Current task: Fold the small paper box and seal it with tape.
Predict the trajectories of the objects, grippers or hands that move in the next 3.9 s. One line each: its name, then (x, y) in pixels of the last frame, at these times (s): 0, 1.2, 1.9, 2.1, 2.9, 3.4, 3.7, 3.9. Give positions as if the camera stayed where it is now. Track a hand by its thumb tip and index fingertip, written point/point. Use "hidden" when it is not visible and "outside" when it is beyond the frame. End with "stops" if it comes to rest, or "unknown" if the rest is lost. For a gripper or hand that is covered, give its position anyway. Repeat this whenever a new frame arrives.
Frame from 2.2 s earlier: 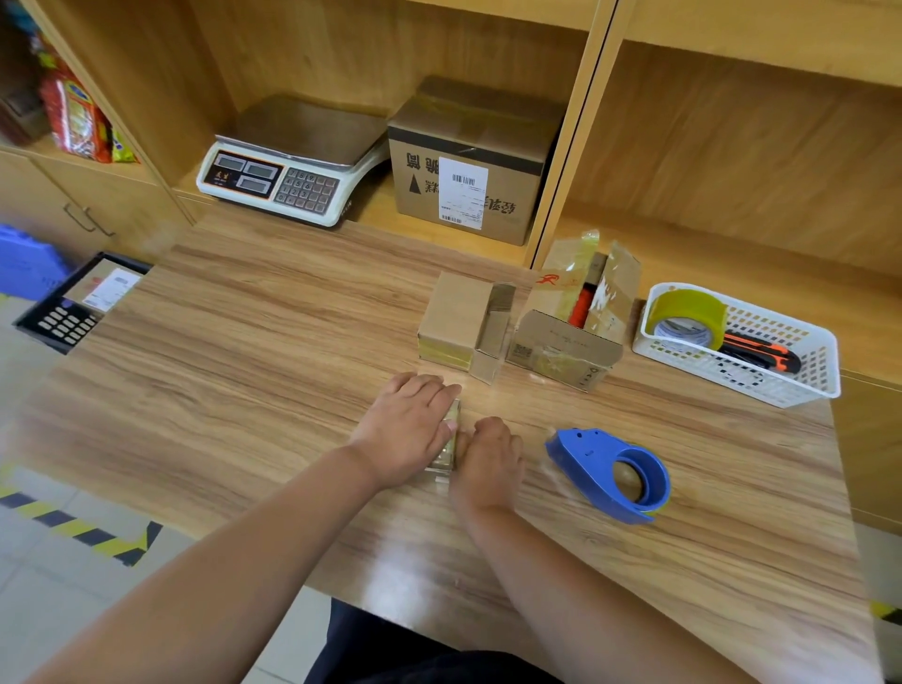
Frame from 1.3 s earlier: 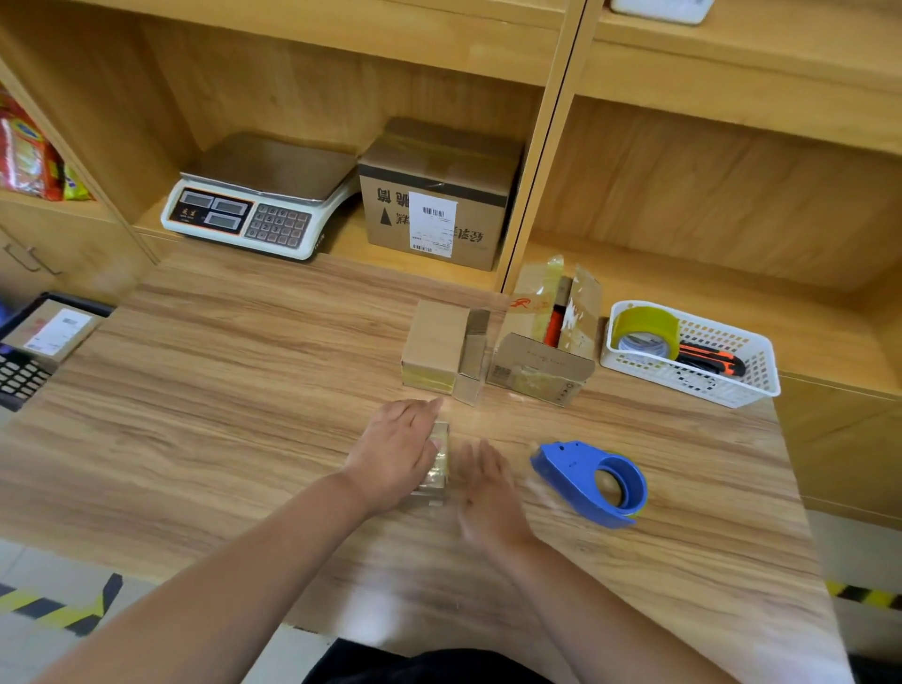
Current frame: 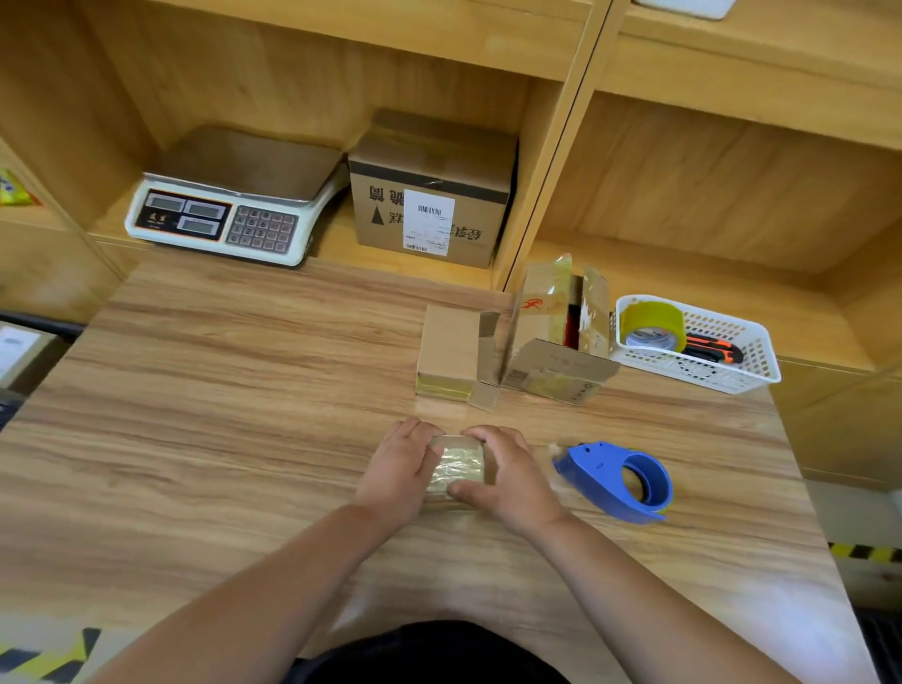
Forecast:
small taped cardboard box with white label: (457, 470) (431, 475) (435, 455) (436, 455) (428, 455) (428, 459) (427, 462) (426, 454)
left hand: (438, 439)/(445, 429) (417, 434)/(429, 430) (400, 447)/(392, 461) (412, 451)/(394, 432) (442, 432)/(440, 407) (436, 406)/(434, 415) (432, 407)/(431, 416) (429, 404)/(428, 418)
right hand: (446, 482)/(457, 437) (427, 442)/(454, 446) (425, 461)/(481, 432) (430, 452)/(463, 427) (440, 422)/(444, 418) (451, 408)/(445, 423) (437, 416)/(443, 416) (401, 462)/(442, 413)

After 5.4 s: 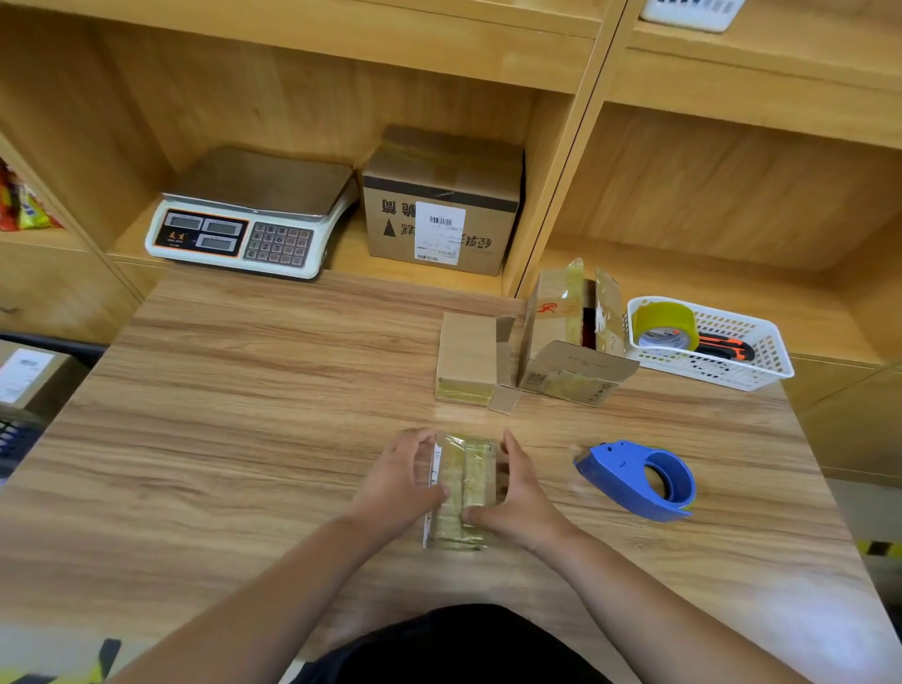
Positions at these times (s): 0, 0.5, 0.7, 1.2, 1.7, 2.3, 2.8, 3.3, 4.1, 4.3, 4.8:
small taped cardboard box with white label: (461, 489) (460, 485) (460, 483) (458, 495) (457, 499) (456, 500) (458, 498) (465, 455) (462, 471) (461, 473) (457, 479)
left hand: (453, 491)/(438, 427) (461, 520)/(454, 420) (461, 501)/(456, 425) (467, 451)/(463, 434) (449, 433)/(463, 438) (445, 427)/(453, 441) (445, 429)/(433, 422) (452, 392)/(455, 365) (463, 473)/(465, 417) (465, 447)/(469, 423) (449, 418)/(462, 428)
right hand: (456, 518)/(496, 431) (451, 510)/(468, 430) (452, 488)/(467, 437) (465, 447)/(472, 446) (463, 447)/(466, 445) (451, 445)/(458, 444) (496, 427)/(481, 453) (492, 405)/(491, 382) (463, 457)/(474, 441) (475, 429)/(486, 446) (443, 442)/(479, 442)

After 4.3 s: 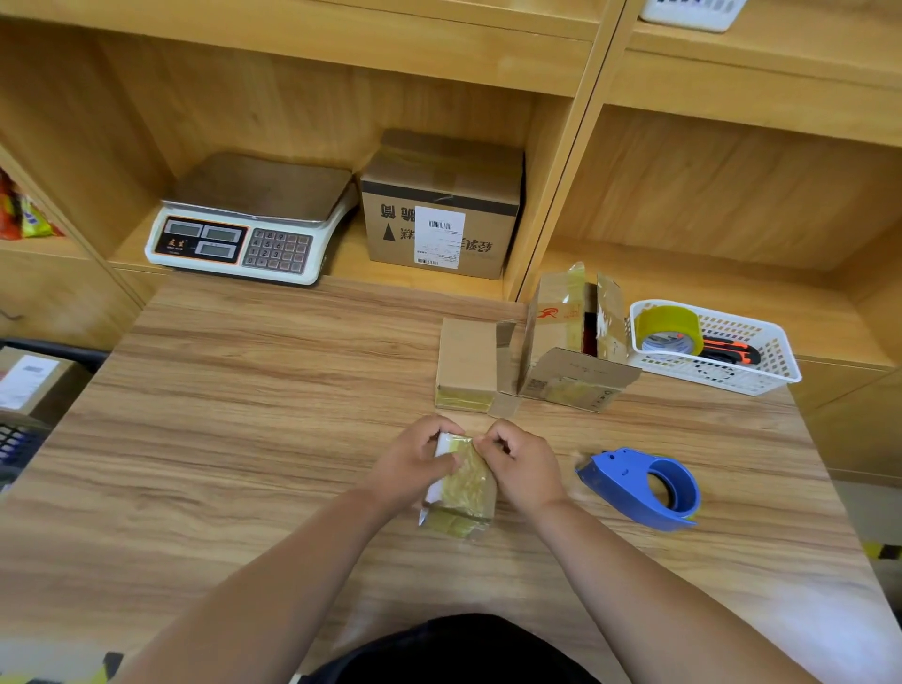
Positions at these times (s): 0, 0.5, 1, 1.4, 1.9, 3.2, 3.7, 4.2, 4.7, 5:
left hand: (463, 457)/(467, 433) (447, 428)/(460, 438) (444, 424)/(456, 439) (442, 424)/(457, 436) (444, 424)/(457, 438) (423, 453)/(419, 442) (431, 461)/(431, 452) (431, 459)/(436, 459) stops
right hand: (474, 439)/(485, 456) (441, 453)/(478, 452) (453, 432)/(476, 451) (424, 494)/(463, 447) (464, 433)/(474, 457) (451, 473)/(521, 426) (474, 454)/(501, 442) (464, 450)/(501, 438) (493, 427)/(502, 449) (495, 437)/(501, 454)

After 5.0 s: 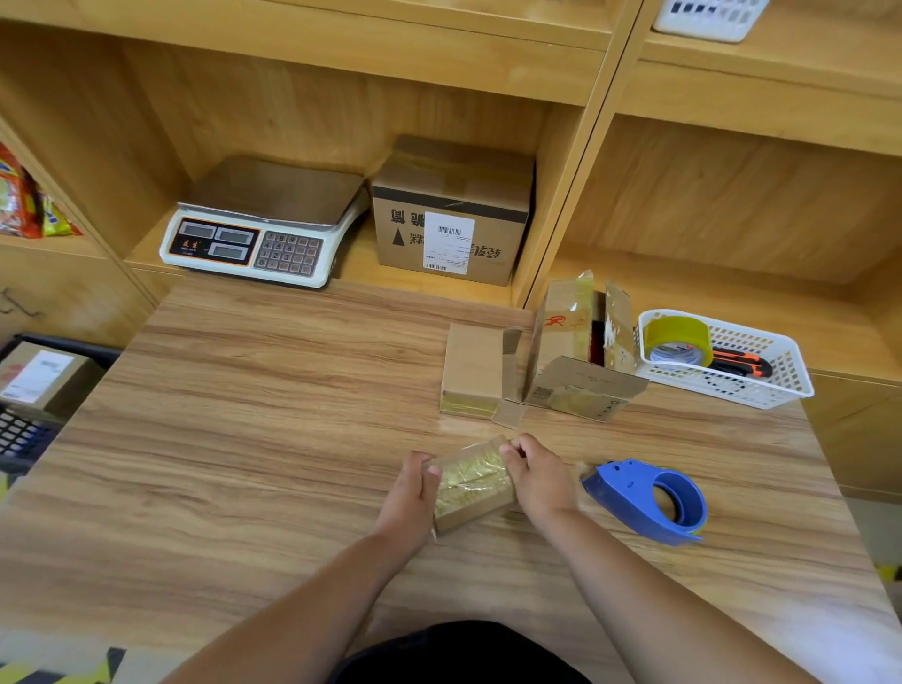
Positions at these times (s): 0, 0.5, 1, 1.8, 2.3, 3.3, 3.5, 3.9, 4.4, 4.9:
small taped cardboard box with white label: (472, 485) (470, 484) (470, 486) (458, 476) (456, 473) (460, 476) (459, 472) (466, 482) (452, 496) (460, 496)
left hand: (434, 464)/(439, 468) (451, 473)/(438, 461) (442, 474)/(432, 463) (430, 447)/(428, 455) (460, 485)/(454, 404) (462, 442)/(446, 405) (462, 450)/(449, 431) (429, 510)/(445, 471) (430, 468)/(409, 433) (427, 450)/(431, 468)
right hand: (499, 445)/(504, 462) (510, 455)/(499, 472) (502, 469)/(508, 445) (463, 466)/(495, 435) (450, 493)/(473, 429) (492, 437)/(491, 456) (490, 436)/(478, 464) (449, 510)/(484, 442) (455, 534)/(471, 446) (486, 479)/(485, 468)

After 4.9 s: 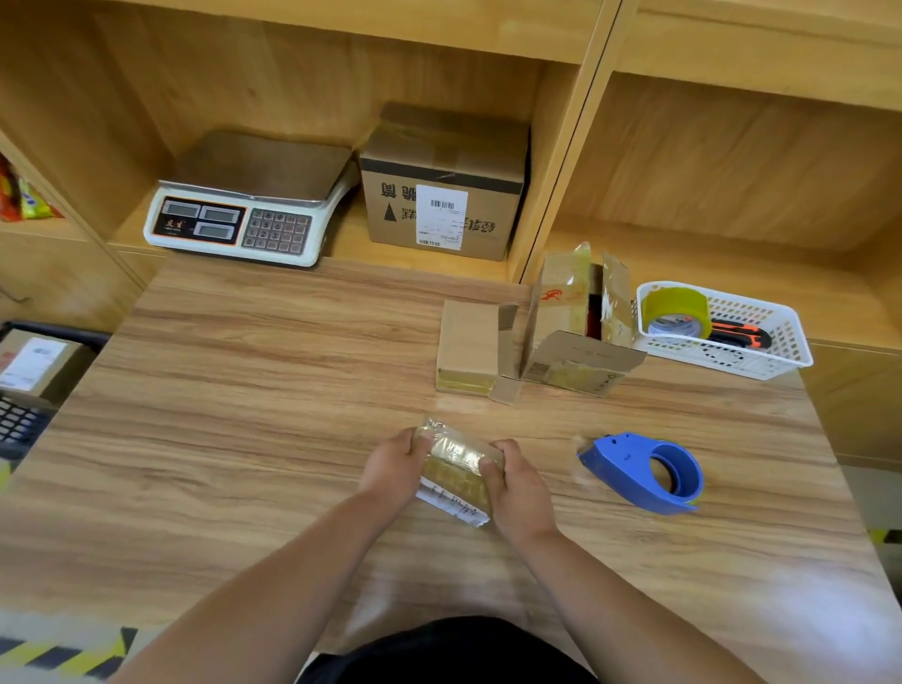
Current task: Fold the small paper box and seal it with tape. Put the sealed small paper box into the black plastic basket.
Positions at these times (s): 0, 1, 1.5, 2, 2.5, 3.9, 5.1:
small taped cardboard box with white label: (457, 472) (455, 466) (451, 470) (451, 472) (448, 474) outside outside
left hand: (423, 428)/(427, 446) (418, 410)/(427, 410) (429, 417)/(442, 421) (416, 424)/(424, 435) (375, 441)/(410, 464) outside outside
right hand: (482, 455)/(482, 445) (480, 438)/(489, 449) (480, 438)/(490, 443) (472, 446)/(492, 426) (478, 482)/(484, 447) outside outside

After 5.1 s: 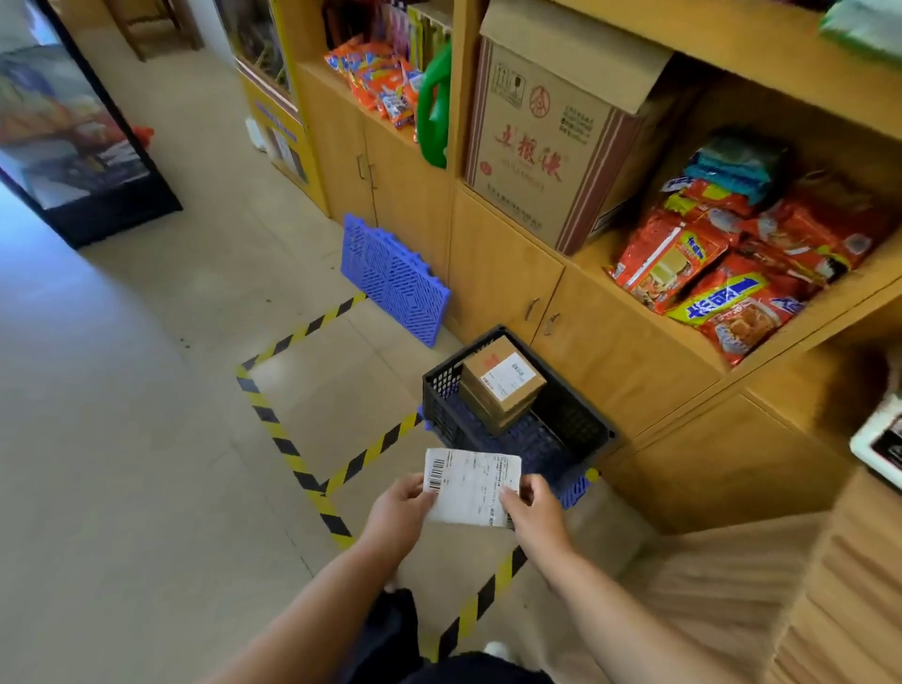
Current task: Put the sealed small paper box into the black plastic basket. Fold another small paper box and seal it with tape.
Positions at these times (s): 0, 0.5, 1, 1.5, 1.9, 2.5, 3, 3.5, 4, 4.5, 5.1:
small taped cardboard box with white label: (471, 487) (487, 430) (530, 403) (541, 425) (529, 437) (527, 425) stops
left hand: (430, 489)/(442, 474) (452, 415)/(459, 422) (511, 384)/(510, 367) (530, 422)/(531, 416) (512, 436)/(509, 439) (517, 435)/(517, 435) (541, 413)/(544, 414) (586, 338)/(589, 339) (642, 384)/(644, 389) outside outside
right hand: (499, 488)/(504, 490) (508, 441)/(512, 426) (550, 402)/(562, 403) (556, 421)/(571, 424) (541, 431)/(553, 427) (530, 428)/(551, 422) (558, 421)/(567, 415) (607, 350)/(608, 346) (666, 406)/(667, 404) outside outside

